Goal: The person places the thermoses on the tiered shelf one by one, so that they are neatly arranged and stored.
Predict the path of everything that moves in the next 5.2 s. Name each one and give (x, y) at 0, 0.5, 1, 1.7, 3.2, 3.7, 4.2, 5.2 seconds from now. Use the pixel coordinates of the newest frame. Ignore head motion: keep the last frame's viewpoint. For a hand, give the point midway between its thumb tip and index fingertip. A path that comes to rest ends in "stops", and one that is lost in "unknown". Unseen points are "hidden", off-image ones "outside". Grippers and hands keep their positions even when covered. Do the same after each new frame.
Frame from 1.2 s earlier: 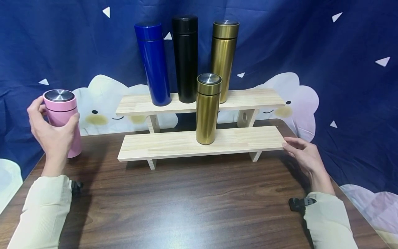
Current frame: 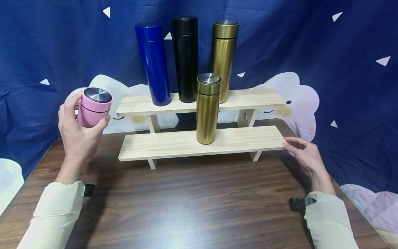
pink thermos: (91, 122) (110, 117) (125, 116) (143, 113) (165, 112) (172, 110) stops
left hand: (101, 105) (120, 106) (136, 107) (154, 103) (173, 94) (175, 91) stops

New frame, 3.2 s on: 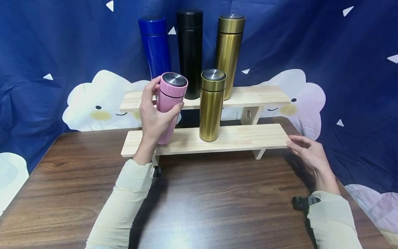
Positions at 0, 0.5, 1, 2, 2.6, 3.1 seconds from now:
pink thermos: (169, 109) (175, 107) stops

